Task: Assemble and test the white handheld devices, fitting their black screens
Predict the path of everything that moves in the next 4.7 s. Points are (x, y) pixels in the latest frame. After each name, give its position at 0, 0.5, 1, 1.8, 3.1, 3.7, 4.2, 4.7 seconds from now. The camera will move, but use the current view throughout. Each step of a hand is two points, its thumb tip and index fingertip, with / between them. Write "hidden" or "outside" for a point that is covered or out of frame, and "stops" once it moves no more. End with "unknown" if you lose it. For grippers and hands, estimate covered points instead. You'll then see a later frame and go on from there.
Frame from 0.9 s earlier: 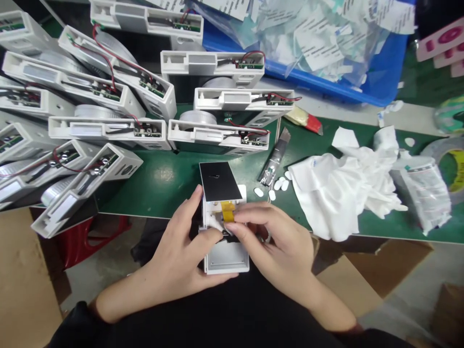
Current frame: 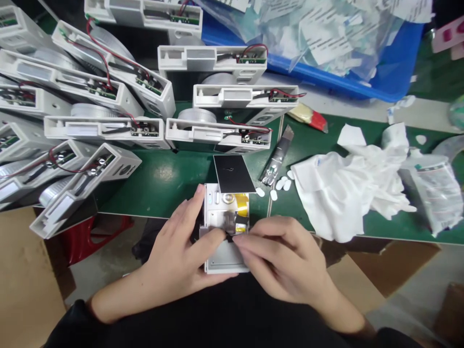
white handheld device: (227, 232) (227, 231) (225, 229) (225, 222) (225, 223) (224, 223) (222, 224) (222, 228)
black screen with yellow ribbon cable: (234, 174) (235, 174) (239, 175) (262, 173) (249, 189) (247, 195) (242, 191) (229, 183)
left hand: (233, 261)/(221, 232) (229, 255)/(219, 235) (226, 253)/(219, 233) (226, 241)/(218, 231) (233, 248)/(219, 230) (230, 250)/(216, 234) (227, 246)/(215, 231) (231, 252)/(216, 230)
right hand: (249, 236)/(235, 238) (249, 243)/(231, 237) (242, 239)/(233, 232) (245, 230)/(238, 233) (239, 229)/(243, 242) (245, 232)/(241, 235) (231, 225)/(230, 229) (227, 222)/(223, 226)

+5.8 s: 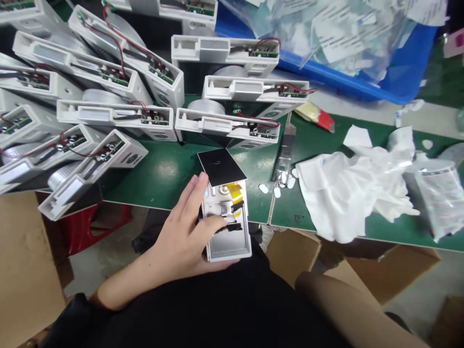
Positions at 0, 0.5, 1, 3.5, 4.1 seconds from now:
white handheld device: (226, 220) (225, 219) (225, 219) (220, 205) (222, 208)
black screen with yellow ribbon cable: (221, 166) (219, 166) (220, 167) (232, 160) (235, 153)
left hand: (235, 250)/(220, 222) (234, 252)/(222, 224) (231, 256)/(217, 234) (216, 243)/(211, 199) (221, 248)/(208, 207)

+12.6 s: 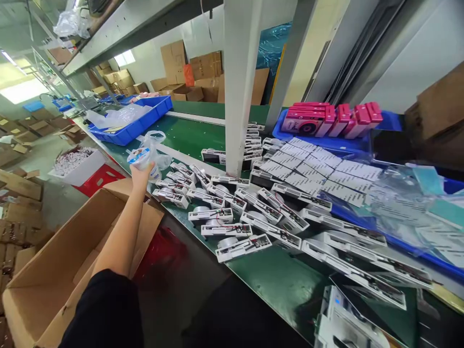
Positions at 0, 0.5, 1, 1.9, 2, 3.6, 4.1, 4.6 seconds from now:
white handheld device: (352, 327) (352, 327) (352, 327) (352, 327) (352, 327) (352, 327) (352, 327) outside
left hand: (143, 155)/(141, 154) (130, 236)/(120, 215) outside outside/(274, 345) outside unknown

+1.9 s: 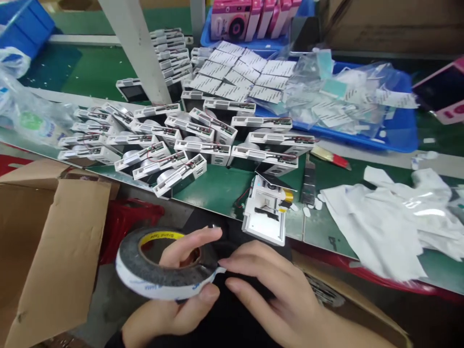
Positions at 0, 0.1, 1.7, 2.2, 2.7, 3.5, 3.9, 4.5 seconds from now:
white handheld device: (266, 210) (266, 210) (266, 210) (266, 210) (278, 209) (281, 209) (280, 210) (279, 205)
roll of double-sided tape with yellow core: (167, 259) (166, 260) hidden hidden (225, 245) (231, 247) (228, 249) (234, 249)
strip of tape with white and blue backing: hidden hidden hidden (318, 235) (283, 228) (283, 232) stops
right hand: (229, 277)/(219, 270) (237, 276)/(230, 277) (300, 295)/(300, 310) (360, 233)/(322, 231) (308, 265)/(280, 219) (303, 260)/(289, 219) (310, 255)/(303, 214) (318, 251)/(292, 227)

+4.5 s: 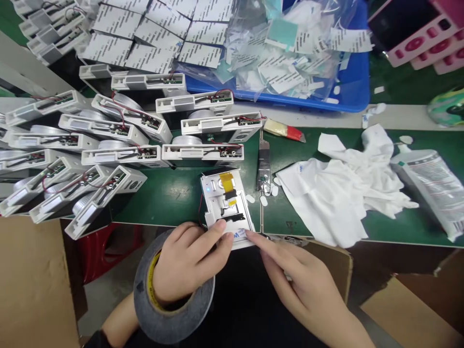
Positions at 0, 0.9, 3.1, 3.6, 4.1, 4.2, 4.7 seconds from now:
white handheld device: (227, 209) (230, 209) (215, 214) stops
roll of double-sided tape with yellow core: (174, 287) (171, 298) (131, 345) (132, 310) (133, 280) (146, 269) (154, 254)
strip of tape with white and blue backing: (237, 235) hidden (216, 237) (216, 237) (216, 237) hidden hidden
left hand: (218, 240)/(230, 239) (219, 239)/(242, 234) outside/(210, 314) unknown
right hand: (268, 252)/(241, 233) (279, 241)/(274, 209) (221, 311)/(217, 317) (245, 333)/(242, 336) (260, 209)/(228, 206) (257, 207)/(224, 205) (254, 209)/(220, 204)

